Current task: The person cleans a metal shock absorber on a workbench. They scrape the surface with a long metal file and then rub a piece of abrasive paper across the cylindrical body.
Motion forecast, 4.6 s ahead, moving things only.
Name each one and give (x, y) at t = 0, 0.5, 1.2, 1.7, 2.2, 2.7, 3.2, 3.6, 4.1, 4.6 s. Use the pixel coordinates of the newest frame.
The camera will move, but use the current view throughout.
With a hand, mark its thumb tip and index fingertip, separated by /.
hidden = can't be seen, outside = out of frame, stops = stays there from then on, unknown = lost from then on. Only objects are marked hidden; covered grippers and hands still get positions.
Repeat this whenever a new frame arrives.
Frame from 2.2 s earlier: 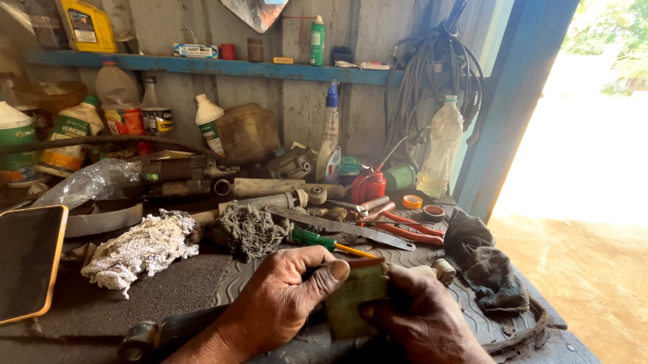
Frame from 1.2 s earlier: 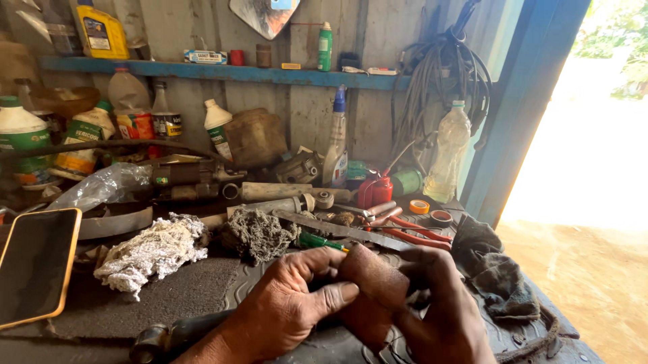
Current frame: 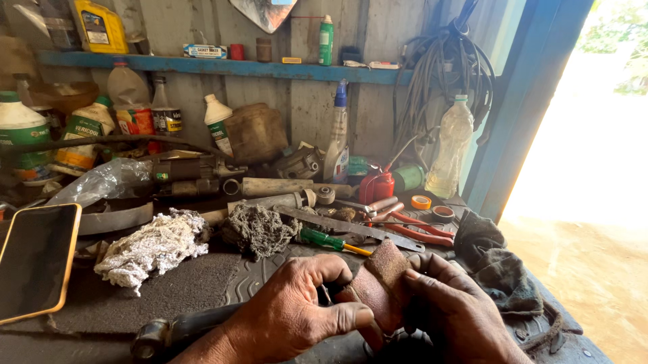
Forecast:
metal shock absorber: (206, 323) (206, 323) (309, 304) (322, 258) (300, 233) (267, 229) (266, 239) (248, 221) (254, 231) (264, 232)
piece of abrasive paper: (380, 286) (377, 292) (368, 290) (354, 271) (360, 265) (366, 267) (347, 272) (378, 266) (376, 274) (385, 282)
left hand: (365, 316)/(350, 308) (355, 293)/(345, 269) (312, 342)/(308, 291) (300, 268)/(315, 248) (354, 296)/(343, 250) (327, 261)/(314, 247) (309, 256)/(306, 234) (292, 232)/(290, 222) (295, 251)/(297, 232) (276, 233)/(273, 215)
right hand: (415, 273)/(403, 266) (408, 280)/(405, 273) (381, 326)/(358, 284) (346, 293)/(351, 256) (356, 271)/(361, 245) (357, 283)/(373, 269) (321, 289)/(354, 263) (338, 288)/(359, 255) (343, 290)/(359, 259) (365, 295)/(383, 270)

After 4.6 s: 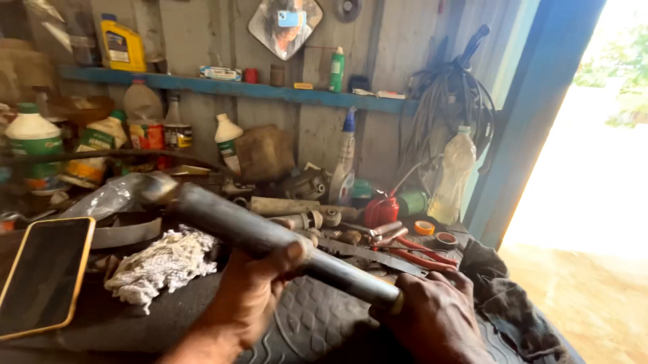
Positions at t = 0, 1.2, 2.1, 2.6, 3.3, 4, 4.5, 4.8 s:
metal shock absorber: (289, 249) (308, 256) (212, 205) (213, 198) (216, 211) (237, 216) (248, 220) (252, 225)
piece of abrasive paper: (397, 302) (416, 298) (346, 302) (346, 312) (340, 291) (333, 271) (342, 272) (313, 287)
left hand: (299, 250)/(293, 231) (309, 281)/(322, 238) (282, 230)/(278, 242) (260, 211)/(257, 239) (280, 214)/(281, 225) (277, 224)/(271, 220) (283, 222)/(283, 226) (283, 226)/(282, 231)
right hand: (377, 314)/(395, 290) (389, 322)/(410, 302) (331, 326)/(344, 304) (334, 346)/(342, 315) (407, 282)/(399, 273) (348, 293)/(339, 272) (355, 295)/(342, 278) (333, 329)/(309, 302)

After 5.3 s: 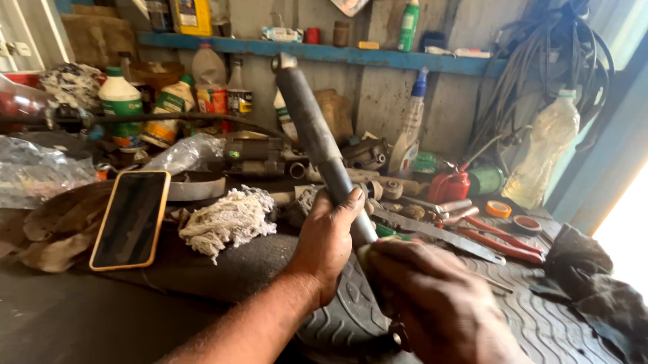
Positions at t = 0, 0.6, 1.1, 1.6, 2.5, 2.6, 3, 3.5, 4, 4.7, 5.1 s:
metal shock absorber: (342, 192) (351, 201) (336, 204) (352, 200) (354, 206) (351, 207) (345, 206) (377, 222) (385, 213) (465, 292) (465, 292)
piece of abrasive paper: (367, 255) (410, 239) (396, 304) (373, 263) (423, 240) (390, 235) (383, 260) (496, 258) (487, 275) (469, 252) (433, 263)
left hand: (356, 194)/(359, 198) (367, 197)/(358, 199) (359, 202)/(349, 210) (366, 203)/(351, 201) (353, 193)/(349, 191) (354, 191)/(349, 189) (356, 198)/(340, 202) (390, 218)/(371, 230) (366, 205)/(388, 230) (424, 250)/(417, 245) (410, 239)/(412, 228)
right hand: (394, 288)/(381, 259) (426, 276)/(412, 249) (430, 316)/(409, 299) (390, 318)/(371, 281) (437, 266)/(423, 242) (413, 277)/(401, 245) (397, 312)/(374, 283) (512, 240)/(488, 245) (508, 251)/(485, 243) (510, 241)/(485, 229) (453, 258)/(441, 236)

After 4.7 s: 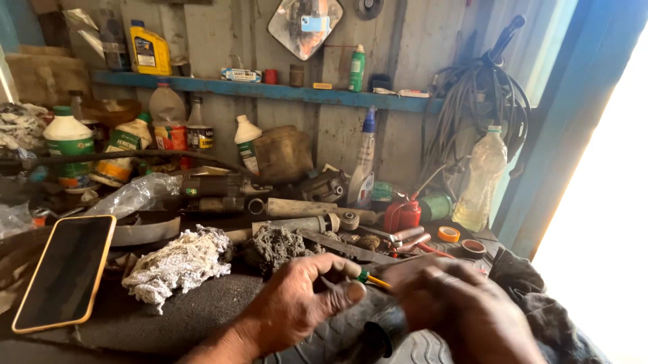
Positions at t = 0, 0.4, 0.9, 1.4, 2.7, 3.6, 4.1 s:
metal shock absorber: (383, 334) (383, 334) (383, 334) (383, 334) (371, 335) (369, 337) (371, 344)
piece of abrasive paper: (407, 281) (372, 297) (379, 292) (364, 296) (434, 256) hidden hidden
left hand: (357, 287)/(356, 279) (346, 275)/(350, 263) (363, 294)/(364, 275) (357, 281)/(357, 294) outside/(368, 304) outside/(366, 321) outside/(370, 335)
right hand: (440, 268)/(420, 257) (390, 290)/(381, 267) (396, 303)/(384, 267) (383, 292)/(396, 255) (441, 270)/(437, 258) (440, 316)/(428, 268) (430, 321)/(410, 276)

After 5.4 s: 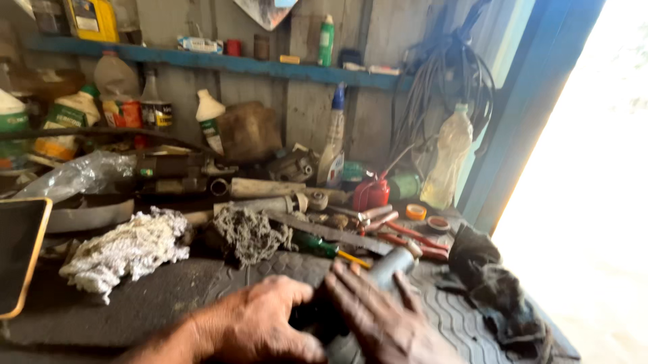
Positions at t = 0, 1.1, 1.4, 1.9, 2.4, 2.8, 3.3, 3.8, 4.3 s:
metal shock absorber: (329, 311) (356, 310) (337, 307) (330, 294) (332, 295) (332, 300) (325, 297) (321, 294) (324, 299)
left hand: (319, 359)/(320, 323) (356, 342)/(337, 297) (334, 323)/(330, 304) (330, 321)/(308, 304) (331, 328)/(307, 302) (337, 324)/(315, 295) (327, 329)/(313, 305) (317, 314)/(307, 297) (321, 316)/(301, 298)
right hand: (374, 324)/(351, 277) (415, 313)/(406, 245) (378, 326)/(357, 276) (369, 311)/(354, 267) (375, 298)/(377, 244) (364, 326)/(363, 263) (357, 334)/(339, 277) (359, 335)/(327, 290) (363, 333)/(342, 272)

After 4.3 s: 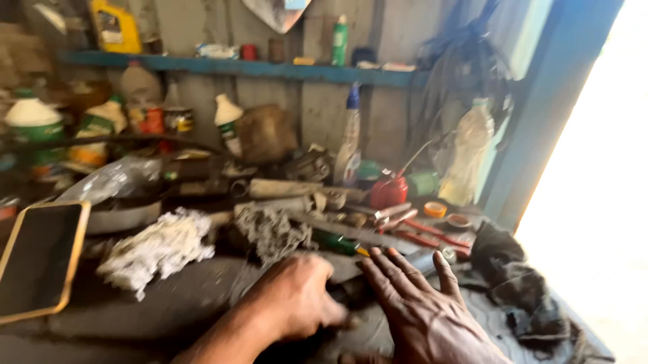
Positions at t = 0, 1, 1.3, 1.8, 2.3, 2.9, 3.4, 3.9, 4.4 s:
metal shock absorber: (344, 293) (340, 294) (342, 295) (343, 292) (331, 296) (332, 290) (333, 290) (335, 286) (339, 294)
left hand: (341, 310)/(322, 292) (350, 319)/(331, 281) (352, 322)/(334, 279) (358, 310)/(338, 298) (341, 319)/(333, 294) (341, 311)/(328, 291) (344, 309)/(327, 291) (353, 317)/(328, 290) (350, 320)/(325, 293)
right hand: (383, 327)/(361, 267) (379, 329)/(386, 253) (388, 314)/(387, 251) (397, 311)/(381, 263) (368, 328)/(357, 275) (364, 320)/(341, 273) (377, 322)/(347, 274) (368, 328)/(351, 270) (395, 310)/(406, 235)

